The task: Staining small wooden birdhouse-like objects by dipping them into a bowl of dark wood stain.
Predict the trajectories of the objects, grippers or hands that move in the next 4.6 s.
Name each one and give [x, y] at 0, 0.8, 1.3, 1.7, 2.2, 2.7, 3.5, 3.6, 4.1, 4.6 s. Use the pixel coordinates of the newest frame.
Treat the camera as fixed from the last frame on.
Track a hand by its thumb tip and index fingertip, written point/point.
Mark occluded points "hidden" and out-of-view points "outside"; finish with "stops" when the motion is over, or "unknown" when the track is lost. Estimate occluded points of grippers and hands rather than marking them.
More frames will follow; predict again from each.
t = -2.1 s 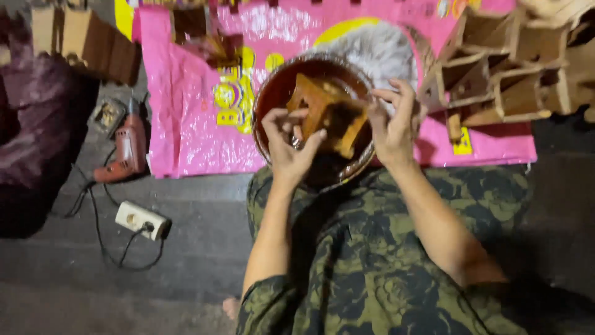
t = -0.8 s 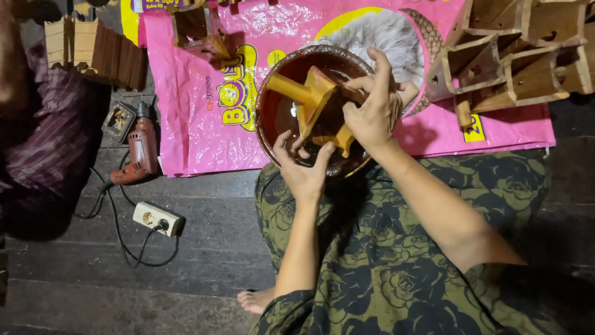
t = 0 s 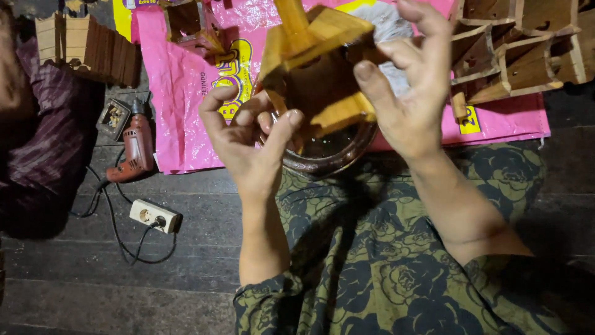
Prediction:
small wooden birdhouse with peg handle: [318, 79] [334, 108] [329, 110] [326, 117] [338, 105] [292, 57] outside outside [247, 5] [246, 6]
left hand: [294, 119]/[234, 95] [320, 144]/[284, 127] [319, 137]/[285, 122] [312, 131]/[279, 117] [325, 155]/[282, 127] [248, 138]/[218, 134] [243, 136]/[227, 136] stops
right hand: [360, 67]/[401, 7] [358, 117]/[379, 100] [358, 112]/[376, 92] [354, 107]/[371, 89] [374, 131]/[402, 106] [337, 17]/[350, 0] outside outside outside outside

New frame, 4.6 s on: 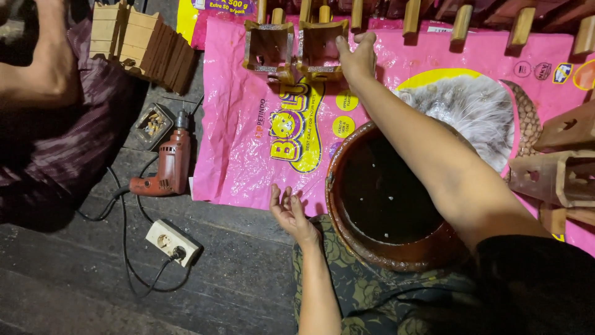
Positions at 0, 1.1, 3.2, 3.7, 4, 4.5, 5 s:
small wooden birdhouse with peg handle: outside outside [488, 221] [361, 185] [366, 186] [349, 192] [353, 197]
left hand: [295, 197]/[276, 188] [293, 200]/[284, 192] [279, 184]/[270, 177] [275, 187]/[269, 178] [277, 189]/[269, 181] [307, 215]/[299, 204] [354, 212]/[349, 202]
right hand: [341, 39]/[356, 39] [582, 152]/[581, 149] [519, 229]/[545, 222] [393, 193]/[416, 179] [391, 188]/[410, 180] [392, 194]/[406, 191] [391, 231]/[397, 192]

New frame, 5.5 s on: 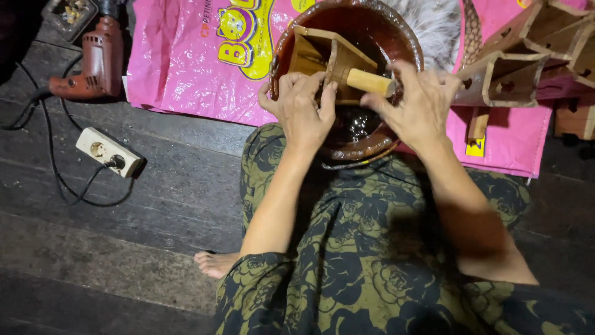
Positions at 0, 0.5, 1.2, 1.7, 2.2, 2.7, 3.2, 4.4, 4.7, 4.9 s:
small wooden birdhouse with peg handle: [327, 65] [326, 62] [321, 45] [321, 44] [324, 39] [324, 45] [322, 49] [345, 74] [340, 76] [341, 77]
left hand: [330, 83]/[325, 74] [333, 81]/[329, 73] [338, 78]/[335, 67] [330, 74]/[326, 63] [332, 74]/[328, 61] [337, 73]/[335, 62] [336, 76]/[333, 67] [306, 77]/[289, 51] [243, 114]/[219, 105] [243, 112]/[222, 104]
right hand: [361, 99]/[392, 68] [370, 86]/[388, 74] [378, 64]/[370, 83] [362, 78]/[377, 54] [404, 64]/[379, 64] [380, 71]/[375, 87] [380, 66]/[370, 89] [367, 95]/[385, 81] [360, 96]/[379, 81] [359, 99]/[377, 85]

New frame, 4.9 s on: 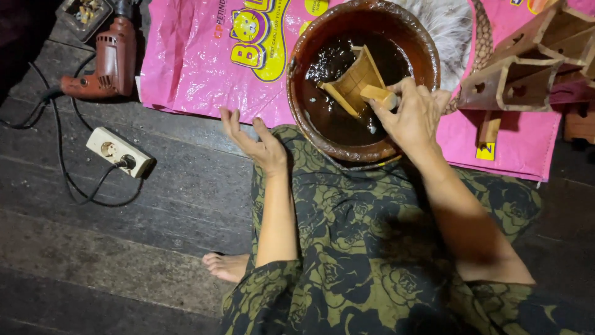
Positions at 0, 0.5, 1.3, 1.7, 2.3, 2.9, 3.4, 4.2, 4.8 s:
small wooden birdhouse with peg handle: [355, 82] [354, 84] [350, 87] [355, 97] [361, 82] [372, 74] [363, 64] [372, 85] [383, 88]
left hand: [257, 117]/[237, 109] [258, 113]/[246, 104] [256, 115]/[247, 103] [256, 114]/[248, 104] [295, 98]/[272, 81] [332, 78]/[304, 79] [343, 83]/[292, 76] [357, 102]/[320, 89] [369, 104]/[330, 86]
right hand: [374, 104]/[392, 90] [375, 111]/[392, 101] [366, 74]/[371, 75] [347, 76]/[353, 79] [387, 81]/[400, 73] [408, 114]/[422, 99] [392, 120]/[431, 91] [427, 107]/[464, 86] [413, 102]/[442, 73]

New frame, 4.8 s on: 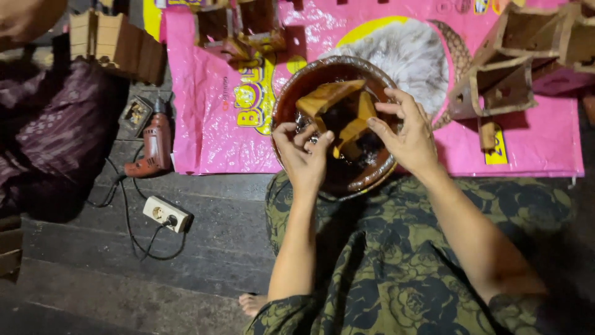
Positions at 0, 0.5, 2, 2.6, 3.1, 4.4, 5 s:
small wooden birdhouse with peg handle: [339, 116] [341, 116] [344, 130] [346, 119] [325, 128] [348, 117] [348, 104]
left hand: [330, 132]/[295, 124] [330, 138]/[297, 131] [331, 159]/[299, 141] [333, 148]/[291, 132] [336, 146]/[305, 115] [351, 149]/[310, 134] [328, 138]/[287, 117]
right hand: [370, 123]/[388, 94] [359, 109]/[377, 76] [372, 125]/[387, 113] [383, 118]/[396, 95] [339, 129]/[313, 101] [370, 118]/[398, 84] [383, 103]/[421, 54]

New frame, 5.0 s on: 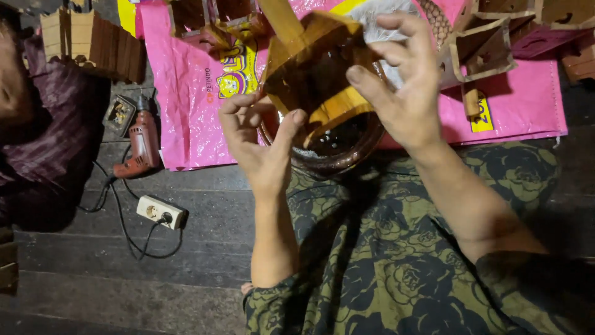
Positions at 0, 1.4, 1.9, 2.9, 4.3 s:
small wooden birdhouse with peg handle: [316, 79] [330, 111] [329, 114] [333, 93] [340, 113]
left hand: [301, 117]/[256, 99] [324, 134]/[292, 127] [321, 144]/[288, 132] [326, 137]/[293, 124] [326, 148]/[297, 129]
right hand: [351, 75]/[384, 18] [358, 103]/[375, 83] [360, 107]/[375, 87] [362, 102]/[381, 85] [376, 116]/[397, 93]

